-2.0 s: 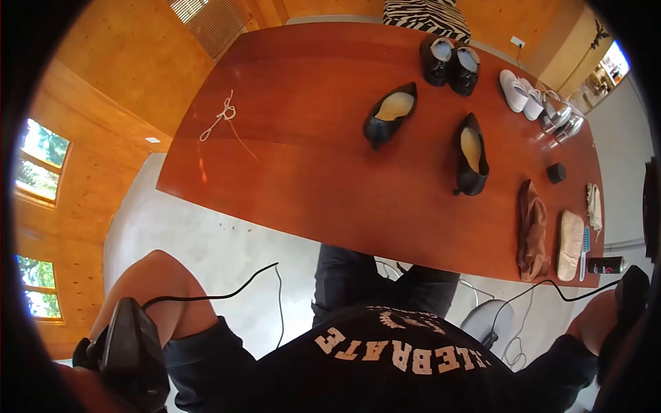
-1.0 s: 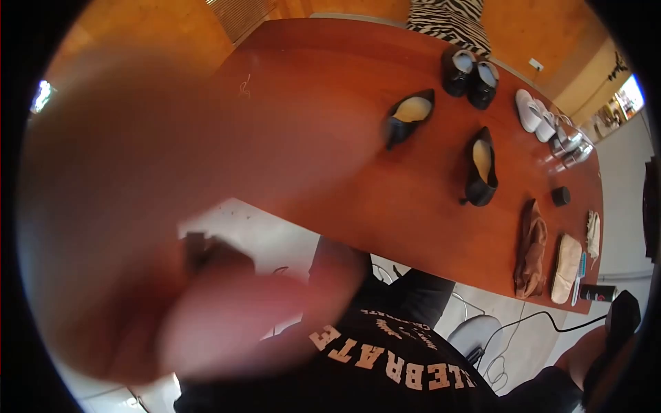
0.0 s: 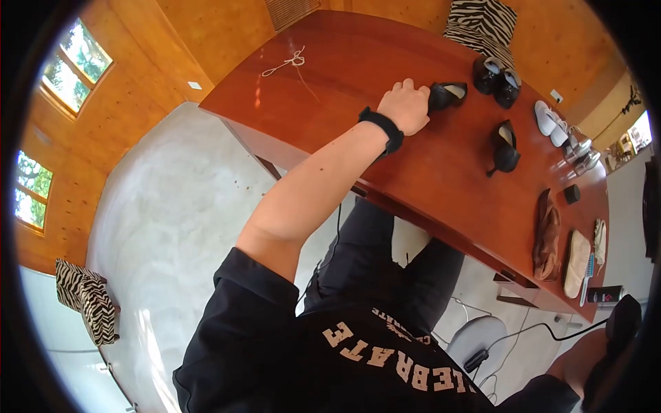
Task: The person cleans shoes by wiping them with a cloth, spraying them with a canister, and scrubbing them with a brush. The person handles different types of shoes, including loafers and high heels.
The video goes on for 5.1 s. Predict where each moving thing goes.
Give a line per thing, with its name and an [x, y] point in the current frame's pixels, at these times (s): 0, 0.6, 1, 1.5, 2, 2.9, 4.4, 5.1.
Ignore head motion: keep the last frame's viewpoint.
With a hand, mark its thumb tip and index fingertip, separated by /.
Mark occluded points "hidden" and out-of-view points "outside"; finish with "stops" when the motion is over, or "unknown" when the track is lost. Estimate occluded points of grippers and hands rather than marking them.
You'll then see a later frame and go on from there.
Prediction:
black high-heeled pump: [504, 147] [504, 147] [504, 147] [504, 147] [504, 147] [504, 147] [486, 155] [486, 149]
brown cloth: [546, 235] [546, 235] [546, 235] [546, 235] [546, 235] [547, 208] [516, 160] [541, 165]
left hand: [424, 118]/[420, 97] [427, 106]/[419, 77] [433, 110]/[433, 77] [441, 107]/[442, 81] [443, 108]/[442, 83] [494, 133]/[498, 109] [480, 152]/[474, 143] [477, 145]/[468, 134]

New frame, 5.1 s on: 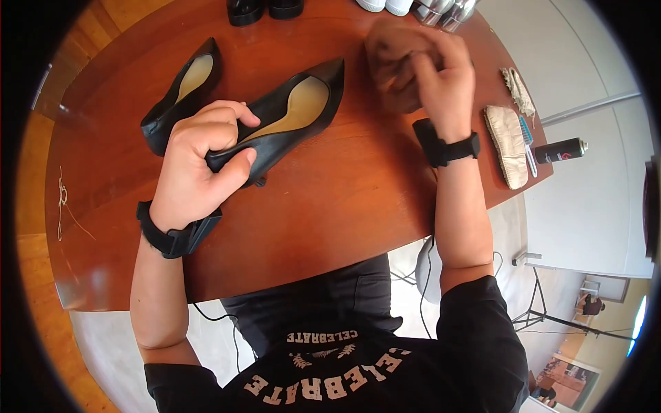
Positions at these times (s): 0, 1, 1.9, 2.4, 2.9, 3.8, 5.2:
black high-heeled pump: [279, 122] [304, 134] [301, 127] [276, 134] [282, 126] [275, 135] [322, 145]
brown cloth: [395, 67] [356, 80] [358, 75] [343, 89] [349, 77] [332, 122] [378, 83]
left hand: [246, 155]/[213, 161] [263, 186]/[232, 187] [258, 168]/[221, 169] [241, 145]/[214, 153] [248, 142]/[222, 154] [261, 150]/[232, 160] [279, 182]/[244, 185]
right hand: [417, 52]/[415, 31] [361, 96]/[343, 65] [363, 93]/[350, 60] [357, 106]/[332, 75] [359, 92]/[350, 60] [338, 135]/[332, 96] [379, 87]/[374, 75]

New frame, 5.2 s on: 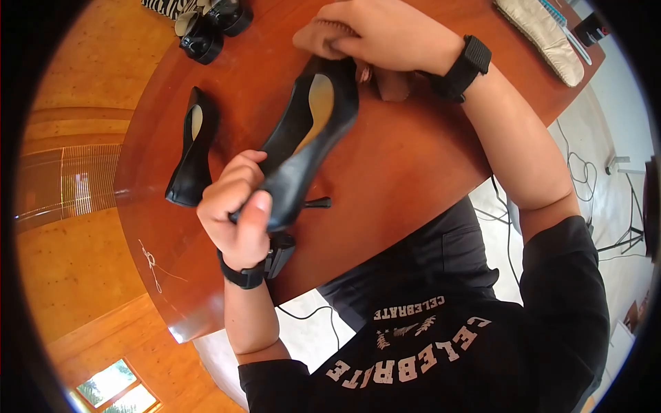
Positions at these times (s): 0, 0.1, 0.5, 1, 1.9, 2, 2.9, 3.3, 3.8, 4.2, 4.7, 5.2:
black high-heeled pump: [308, 134] [294, 134] [251, 157] [260, 144] [274, 135] [275, 134] [275, 150] [271, 145] [266, 141] [269, 170] [306, 137] [301, 151]
brown cloth: [328, 41] [327, 41] [294, 102] [302, 76] [325, 46] [325, 45] [308, 79] [302, 70] [303, 65] [297, 113] [323, 42] [333, 42]
left hand: [269, 196]/[249, 208] [226, 186]/[243, 169] [195, 175]/[209, 153] [199, 172]/[213, 152] [207, 176]/[220, 151] [208, 175]/[221, 155] [219, 184]/[236, 168] [209, 170]/[227, 160] [200, 169]/[216, 141] [226, 186]/[242, 172] [283, 193]/[265, 204] [312, 212]/[281, 189]
right hand: [342, 40]/[331, 32] [339, 42]/[334, 32] [308, 97]/[275, 88] [320, 82]/[289, 67] [333, 49]/[328, 32] [331, 47]/[326, 30] [326, 85]/[291, 69] [317, 75]/[290, 49] [314, 72]/[290, 49] [312, 117]/[284, 107] [332, 43]/[327, 31] [341, 45]/[334, 33]

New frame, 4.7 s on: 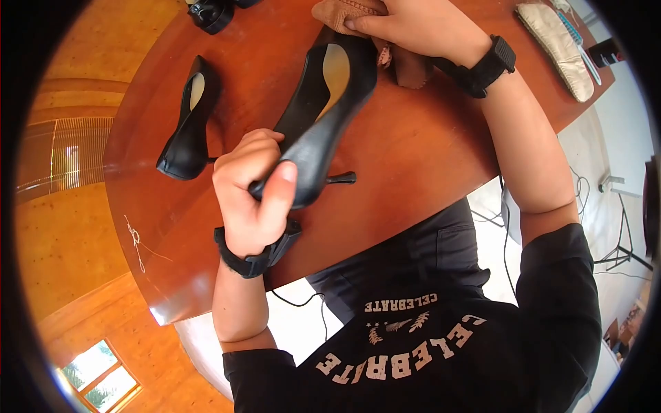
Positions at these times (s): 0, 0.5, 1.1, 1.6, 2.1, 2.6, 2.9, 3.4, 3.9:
black high-heeled pump: [322, 112] [319, 124] [317, 130] [314, 132] [289, 108] [286, 102] [292, 122] [329, 124] [332, 121]
brown cloth: [349, 19] [358, 20] [349, 29] [343, 37] [376, 14] [343, 28] [373, 14] [361, 8] [379, 1]
left hand: [292, 169]/[269, 180] [323, 192]/[292, 163] [331, 195]/[305, 158] [326, 193]/[302, 161] [257, 133]/[229, 94] [279, 151]/[269, 101] [312, 184]/[267, 97] [317, 180]/[310, 112] [318, 178]/[310, 112]
right hand: [359, 20]/[354, 9] [367, 25]/[360, 12] [352, 30]/[335, 15] [350, 41]/[327, 24] [369, 21]/[362, 4] [344, 32]/[331, 13] [366, 17]/[357, 2] [366, 16]/outside [375, 6]/outside

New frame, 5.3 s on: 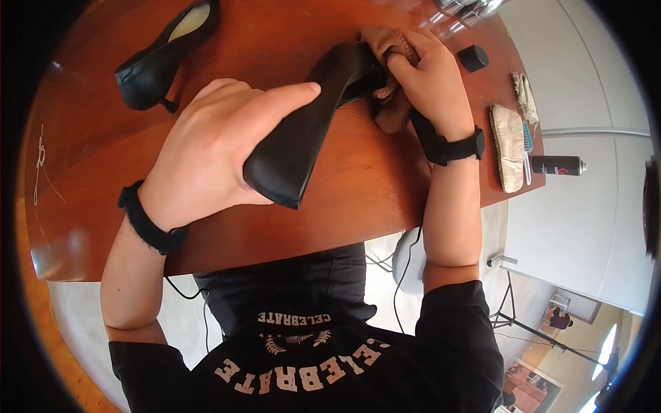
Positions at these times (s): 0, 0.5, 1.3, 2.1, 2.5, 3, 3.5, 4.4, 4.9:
black high-heeled pump: [312, 119] [294, 82] [288, 80] [283, 77] [280, 74] [279, 74] [280, 76] [277, 72] [275, 59]
brown cloth: [390, 54] [387, 62] [386, 57] [374, 57] [368, 57] [375, 62] [380, 59] [365, 58] [366, 56]
left hand: [277, 172]/[312, 92] [277, 133]/[274, 54] [275, 133]/[269, 52] [273, 123]/[265, 54] [273, 114]/[263, 56] [276, 113]/[263, 57] [277, 122]/[264, 56] [272, 110]/[262, 61] [225, 45]/[266, 61]
right hand: [393, 59]/[388, 47] [389, 62]/[389, 36] [379, 61]/[388, 33] [381, 65]/[377, 37] [374, 70]/[369, 42] [381, 70]/[376, 52] [382, 63]/[385, 41] [368, 69]/[366, 38] [363, 68]/[365, 31]

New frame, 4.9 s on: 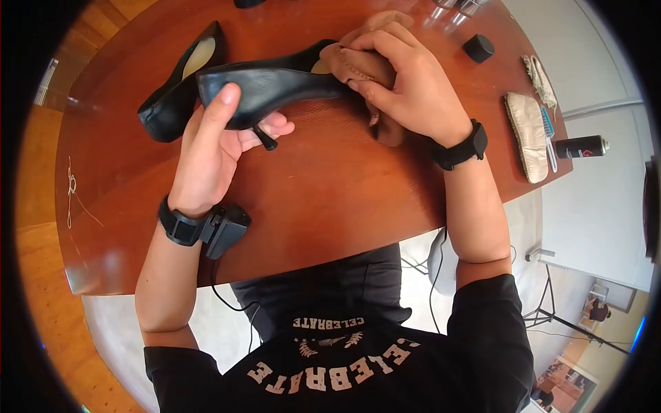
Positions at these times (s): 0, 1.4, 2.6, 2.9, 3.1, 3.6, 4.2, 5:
black high-heeled pump: [274, 88] [293, 95] [301, 86] [301, 86] [301, 86] [311, 86] [254, 118] [317, 86]
brown cloth: [362, 68] [353, 83] [391, 60] [386, 59] [385, 61] [385, 61] [323, 86] [373, 56]
left hand: [226, 83]/[269, 88] [267, 116]/[281, 75] [145, 94]/[233, 48] unknown
right hand: [362, 80]/[356, 43] [347, 99]/[345, 66] [387, 61]/[392, 42] [383, 62]/[389, 48] [381, 66]/[386, 51] [381, 67]/[382, 48] [327, 137]/[296, 107] [373, 59]/[372, 43]

